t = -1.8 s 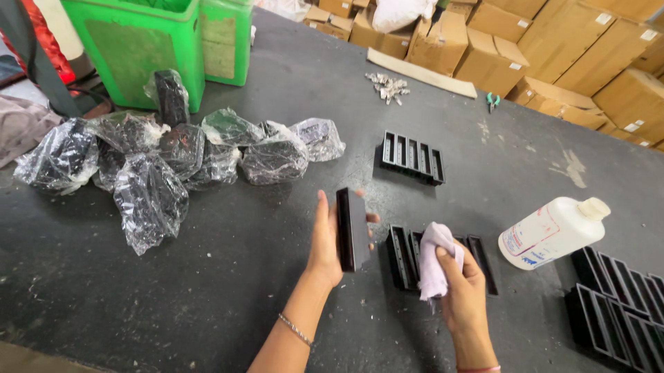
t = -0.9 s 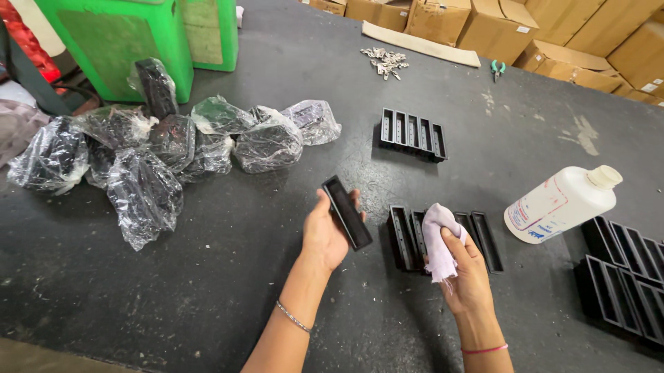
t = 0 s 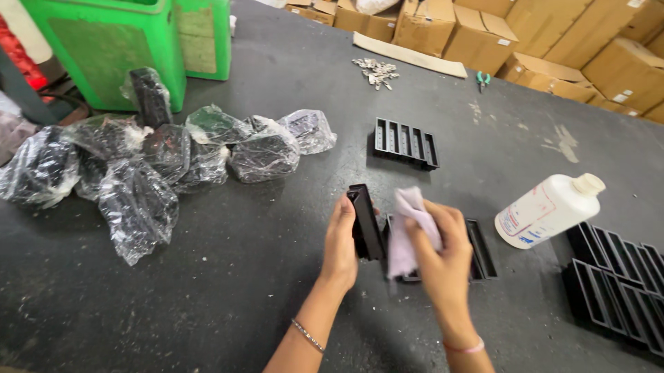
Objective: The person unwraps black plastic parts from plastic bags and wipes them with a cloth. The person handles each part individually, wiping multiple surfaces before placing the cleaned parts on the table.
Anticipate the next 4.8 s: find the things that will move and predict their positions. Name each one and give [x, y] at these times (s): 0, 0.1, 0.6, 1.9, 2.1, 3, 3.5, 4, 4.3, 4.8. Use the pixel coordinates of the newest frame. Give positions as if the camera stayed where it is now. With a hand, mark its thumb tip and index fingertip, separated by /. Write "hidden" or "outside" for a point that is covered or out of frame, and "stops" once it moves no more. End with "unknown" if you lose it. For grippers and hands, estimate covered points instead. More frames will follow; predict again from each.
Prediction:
black rectangular plastic part: [365, 222] [362, 221] [346, 211] [333, 218] [333, 225] [351, 234] [360, 246] [346, 252] [341, 256] [344, 250]
pale lilac cloth: [409, 228] [387, 213] [387, 280] [459, 241] [393, 266] [446, 248] [476, 250] [486, 250] [489, 251] [516, 252]
left hand: [342, 199]/[364, 193] [344, 202]/[362, 188] [320, 193]/[342, 184] [301, 199]/[329, 187] [304, 205]/[331, 200] [339, 200]/[363, 197] [351, 209]/[368, 205] [348, 213]/[359, 217] [341, 213]/[344, 206] [348, 284]/[344, 271]
right hand: [411, 223]/[419, 203] [390, 215]/[399, 189] [386, 277]/[384, 251] [458, 245]/[470, 223] [394, 280]/[402, 257] [444, 257]/[456, 234] [475, 252]/[490, 232] [484, 252]/[501, 234] [488, 253]/[504, 235] [518, 249]/[533, 241]

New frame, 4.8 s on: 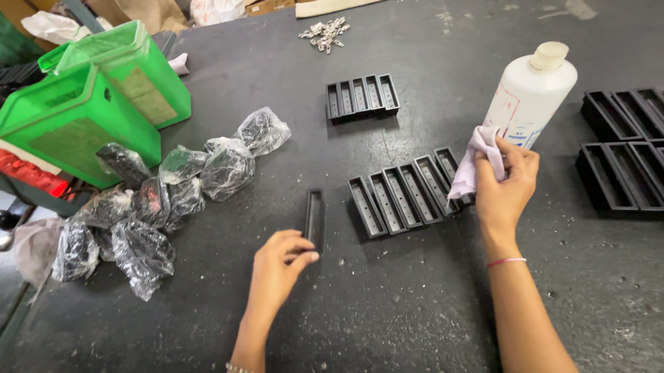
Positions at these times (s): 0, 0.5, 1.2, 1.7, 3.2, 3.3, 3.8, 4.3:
black rectangular plastic part: [313, 221] [312, 109] [316, 100] stops
black rectangular plastic part: [365, 207] [365, 207] [362, 209] [324, 191] [336, 195] [318, 192] [337, 205] [361, 218]
pale lilac cloth: [478, 157] [468, 156] [476, 159] [454, 161] [342, 226] [328, 255] [389, 191] [388, 193]
left hand: [315, 251]/[309, 241] [322, 119]/[315, 114] [356, 203]/[346, 210] [312, 174]/[323, 178] [327, 170]/[341, 159] [310, 167]/[325, 158] [331, 177]/[347, 166] [366, 188]/[375, 177]
right hand: [479, 154]/[493, 138] [471, 154]/[486, 134] [480, 157]/[495, 140] [457, 156]/[453, 140] [366, 233]/[342, 215] [358, 257]/[326, 248] [390, 191]/[393, 170] [388, 192]/[391, 172]

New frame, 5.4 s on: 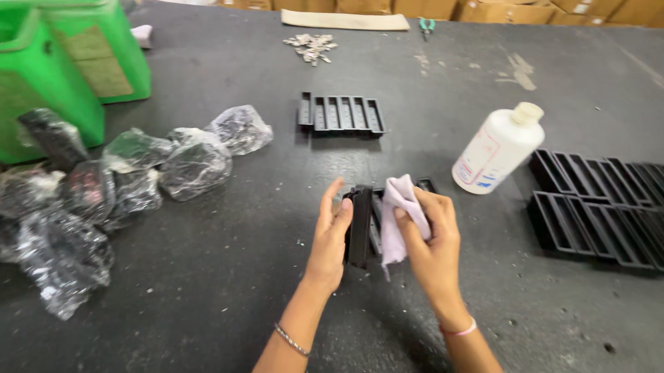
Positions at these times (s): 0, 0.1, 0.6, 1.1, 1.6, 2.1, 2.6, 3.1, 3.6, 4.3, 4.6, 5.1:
black rectangular plastic part: [359, 227] [366, 228] [347, 209] [304, 199] [297, 204] [323, 223] [355, 248] [288, 216] [305, 220] [300, 219] [313, 214] [329, 234]
pale lilac cloth: [399, 216] [394, 217] [366, 230] [341, 252] [371, 237] [376, 229] [380, 230] [316, 305] [366, 247] [339, 286] [380, 236] [390, 227]
left hand: [345, 202]/[348, 183] [360, 209]/[364, 190] [340, 200]/[341, 176] [283, 187]/[285, 164] [264, 187]/[288, 179] [315, 193]/[335, 185] [347, 207]/[377, 195] [265, 183]/[291, 165] [277, 185]/[306, 168] [270, 186]/[296, 170] [286, 186]/[298, 168] [325, 196]/[342, 196]
right hand: [400, 213]/[409, 190] [396, 216]/[406, 192] [369, 235]/[376, 208] [346, 257]/[345, 229] [373, 228]/[369, 212] [380, 223]/[376, 205] [381, 226]/[385, 202] [330, 317]/[305, 290] [366, 242]/[359, 223] [363, 288]/[333, 273] [385, 235]/[374, 214] [405, 211]/[378, 199]

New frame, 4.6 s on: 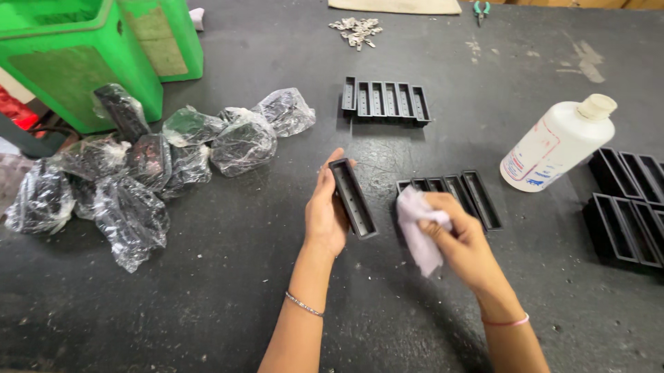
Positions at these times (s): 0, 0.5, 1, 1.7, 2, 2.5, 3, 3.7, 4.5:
black rectangular plastic part: [353, 199] [368, 220] [390, 254] [371, 253] [374, 251] [384, 251] [378, 229] [362, 207] [391, 230]
pale lilac cloth: [419, 226] [432, 217] [428, 214] [418, 221] [424, 223] [451, 227] [439, 213] [364, 252] [436, 213]
left hand: [328, 169]/[340, 152] [366, 182]/[383, 183] [410, 220]/[422, 218] [395, 222]/[411, 208] [396, 217]/[414, 208] [398, 211]/[429, 211] [379, 190]/[390, 198] [351, 175]/[358, 177] [388, 194]/[397, 196]
right hand: [425, 225]/[415, 203] [449, 202]/[421, 189] [449, 203]/[437, 193] [427, 212]/[406, 204] [438, 208]/[415, 194] [460, 199]/[423, 189] [437, 207]/[444, 187] [374, 266]/[356, 240] [438, 220]/[442, 196]

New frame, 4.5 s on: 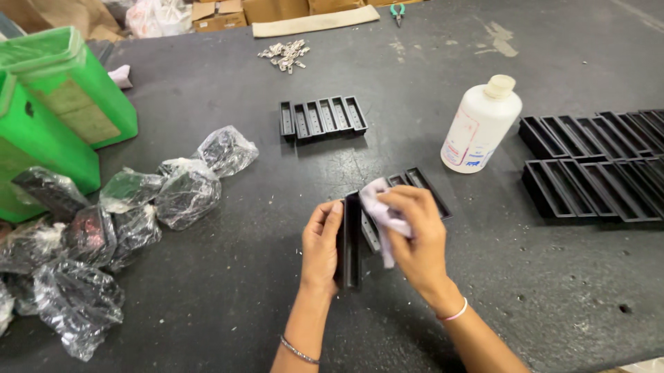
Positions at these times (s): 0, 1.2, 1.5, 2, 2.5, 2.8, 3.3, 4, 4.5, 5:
black rectangular plastic part: [350, 240] [329, 226] [350, 230] [311, 226] [310, 217] [310, 215] [306, 216] [279, 207] [276, 157] [278, 119]
pale lilac cloth: [383, 214] [362, 247] [422, 205] [442, 185] [450, 178] [452, 176] [444, 168] [447, 179] [445, 180] [457, 173]
left hand: [338, 206]/[348, 206] [330, 210]/[315, 200] [366, 223]/[349, 209] [287, 199]/[318, 199] [280, 195]/[312, 193] [278, 193]/[308, 192] [272, 190]/[301, 184] [264, 204]/[245, 191] [284, 166]/[274, 168] [286, 128]/[283, 117]
right hand: [388, 220]/[384, 198] [356, 235]/[343, 231] [426, 197]/[407, 189] [447, 177]/[438, 170] [453, 170]/[446, 164] [453, 169]/[447, 162] [443, 159]/[445, 150] [449, 173]/[453, 157] [447, 173]/[449, 157] [460, 166]/[463, 150]

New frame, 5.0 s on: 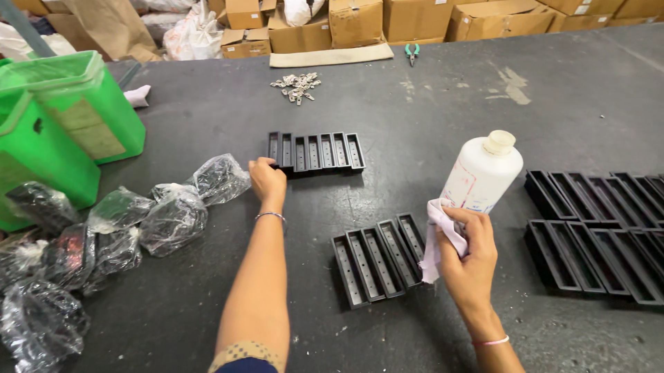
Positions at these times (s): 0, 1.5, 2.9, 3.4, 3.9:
black rectangular plastic part: [273, 151] [258, 161] stops
black rectangular plastic part: [349, 271] [297, 289] [263, 276] stops
pale lilac cloth: [439, 236] [472, 230] hidden hidden hidden
white plastic bottle: [480, 176] [480, 176] [449, 187] [415, 146] [490, 157]
left hand: [275, 163]/[272, 152] [296, 267]/[289, 274] [293, 236]/[286, 238] unknown
right hand: [442, 228]/[447, 211] [479, 221]/[478, 211] [449, 132]/[458, 126] [472, 84]/[475, 87] [524, 179]/[513, 177]

